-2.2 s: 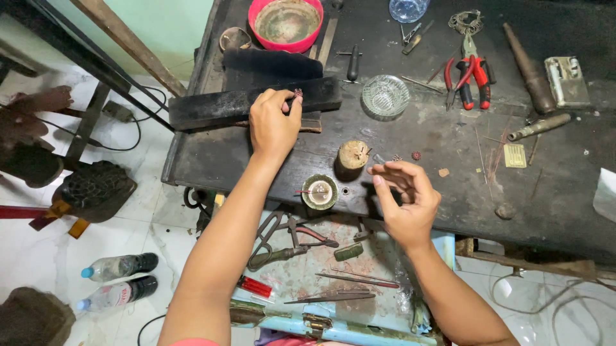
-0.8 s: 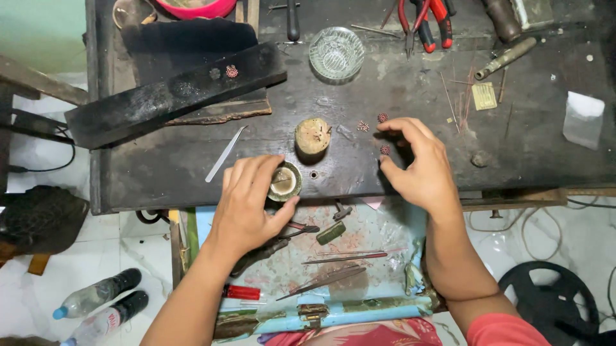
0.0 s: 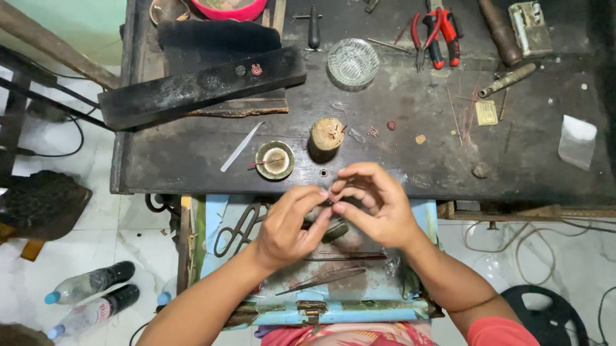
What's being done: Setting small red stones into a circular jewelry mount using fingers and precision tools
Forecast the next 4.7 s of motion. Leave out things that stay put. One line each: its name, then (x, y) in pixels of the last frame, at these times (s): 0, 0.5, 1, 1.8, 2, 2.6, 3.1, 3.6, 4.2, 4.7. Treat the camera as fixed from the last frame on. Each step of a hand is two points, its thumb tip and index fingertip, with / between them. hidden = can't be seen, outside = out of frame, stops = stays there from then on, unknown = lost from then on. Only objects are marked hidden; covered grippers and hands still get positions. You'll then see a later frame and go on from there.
round jewelry mount with red stones: (329, 198) (325, 200) (303, 186) (299, 185) (300, 183) (304, 185) (297, 184) (297, 184) (300, 187) (303, 189)
left hand: (332, 209)/(327, 196) (326, 204)/(322, 195) (306, 188)/(303, 179) (303, 187)/(301, 176) (303, 184)/(302, 175) (307, 187)/(306, 177) (299, 185)/(298, 177) (300, 186)/(298, 178) (304, 189)/(303, 179) (307, 191)/(305, 181)
right hand: (336, 208)/(341, 173) (332, 212)/(336, 179) (387, 138)/(389, 130) (385, 134)/(385, 134) (405, 123)/(403, 123) (397, 139)/(396, 133) (339, 191)/(339, 184) (369, 170)/(371, 164) (362, 193)/(368, 177) (363, 197)/(368, 181)

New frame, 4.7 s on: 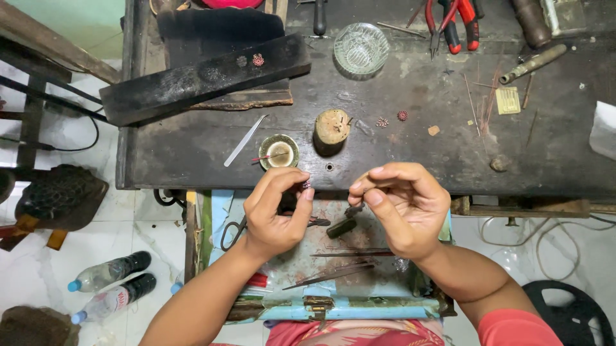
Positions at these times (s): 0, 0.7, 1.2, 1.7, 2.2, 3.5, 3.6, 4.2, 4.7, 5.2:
round jewelry mount with red stones: (306, 185) (305, 185) (306, 185) (307, 186) (311, 200) (319, 200) (319, 201) (319, 202) (314, 199) (317, 195)
left hand: (309, 187)/(308, 176) (309, 187)/(308, 176) (309, 187)/(308, 176) (309, 188)/(307, 178) (314, 205)/(308, 193) (316, 204)/(315, 194) (316, 203)/(315, 195) (318, 205)/(315, 197) (313, 201)/(309, 195) (314, 199)/(312, 190)
right hand: (369, 193)/(374, 177) (367, 195)/(365, 192) (364, 199)/(368, 194) (362, 201)/(371, 186) (335, 202)/(334, 201) (333, 201)/(337, 192) (333, 200)/(338, 192) (328, 203)/(331, 199) (327, 201)/(334, 194) (331, 197)/(336, 183)

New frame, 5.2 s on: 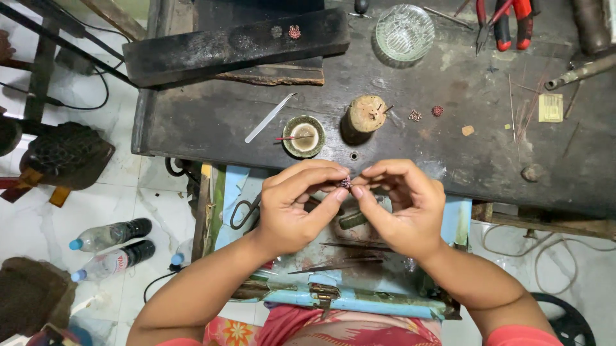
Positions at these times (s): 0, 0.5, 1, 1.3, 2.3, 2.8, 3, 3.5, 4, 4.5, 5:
round jewelry mount with red stones: (346, 183) (347, 179) (347, 181) (348, 181) (336, 174) (330, 167) (331, 167) (333, 172) (340, 179) (345, 181) (346, 185)
left hand: (344, 186)/(342, 177) (344, 186)/(345, 170) (347, 188)/(346, 175) (346, 186)/(347, 184) (337, 178)/(333, 176) (329, 172)/(328, 169) (330, 172)/(328, 168) (333, 179)/(331, 174) (339, 183)/(337, 177) (342, 185)/(340, 177) (347, 191)/(341, 184)
right hand: (358, 186)/(365, 173) (358, 184)/(368, 170) (356, 186)/(367, 172) (356, 186)/(367, 173) (421, 136)/(430, 128) (369, 167)/(367, 161) (368, 168)/(366, 162) (371, 160)/(371, 159) (360, 179)/(361, 179) stops

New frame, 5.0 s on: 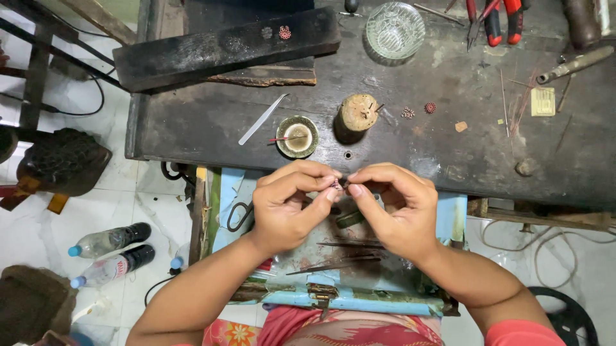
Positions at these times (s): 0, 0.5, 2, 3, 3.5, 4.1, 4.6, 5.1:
round jewelry mount with red stones: (338, 185) (334, 191) (337, 194) (337, 195) (325, 183) (319, 172) (332, 179) (337, 180)
left hand: (338, 190)/(333, 184) (331, 195)/(331, 193) (336, 198)/(338, 196) (336, 198)/(338, 198) (323, 186)/(323, 186) (318, 178)/(318, 173) (326, 181)/(326, 175) (333, 182)/(333, 179)
right hand: (353, 183)/(354, 181) (350, 189)/(350, 193) (351, 192)/(354, 190) (347, 196)/(355, 192) (389, 138)/(393, 130) (369, 166)/(364, 156) (352, 187)/(352, 187) (350, 182)/(356, 177)

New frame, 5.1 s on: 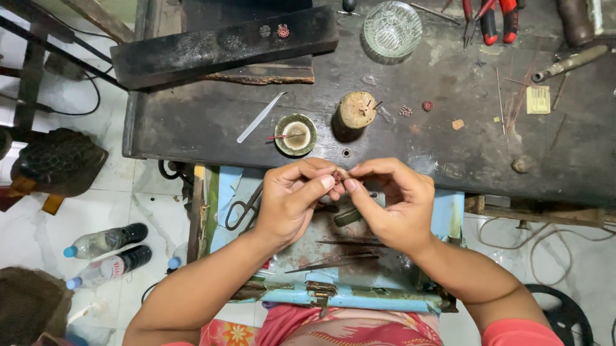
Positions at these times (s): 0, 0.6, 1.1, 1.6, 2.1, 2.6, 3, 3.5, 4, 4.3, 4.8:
round jewelry mount with red stones: (337, 177) (337, 173) (332, 169) (331, 171) (331, 173) (331, 175) (368, 171) (395, 171) (386, 181) (385, 183) (387, 188)
left hand: (333, 180)/(332, 177) (331, 176)/(330, 175) (326, 172)/(324, 171) (324, 173)/(322, 172) (326, 176)/(325, 173) (326, 177)/(324, 177) (364, 179)/(357, 163) (390, 178)/(389, 173) (375, 192)/(379, 189) (376, 198)/(381, 192) (376, 200)/(382, 193)
right hand: (350, 179)/(355, 174) (347, 176)/(353, 175) (339, 177)/(341, 177) (337, 179)/(337, 179) (338, 181)/(339, 182) (338, 185)/(339, 185) (370, 171)/(375, 162) (388, 179)/(401, 170) (377, 185)/(392, 183) stops

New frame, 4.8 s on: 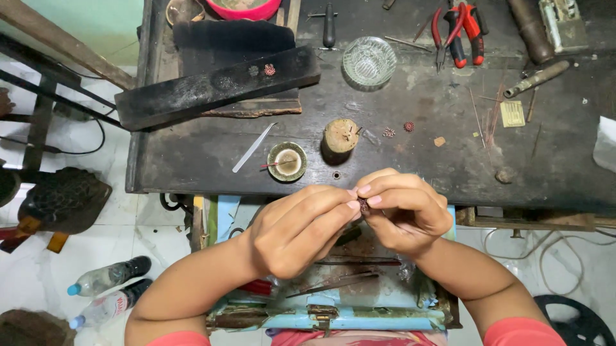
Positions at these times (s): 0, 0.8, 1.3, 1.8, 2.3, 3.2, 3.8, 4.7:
round jewelry mount with red stones: (364, 206) (361, 205) (360, 201) (378, 146) (378, 140) (370, 142) (440, 163) (429, 146)
left hand: (350, 217)/(357, 211) (344, 217)/(358, 210) (347, 212)/(358, 206) (301, 233)/(303, 224) (263, 245)/(255, 236) (288, 228)/(279, 206) (423, 33)/(445, 37) (446, 40)/(462, 46)
right hand: (357, 204)/(370, 202) (354, 201)/(365, 204) (353, 200)/(364, 202) (377, 147)/(391, 145) (377, 143)/(390, 141) (368, 146)/(379, 141) (435, 162)/(457, 166) (428, 147)/(445, 147)

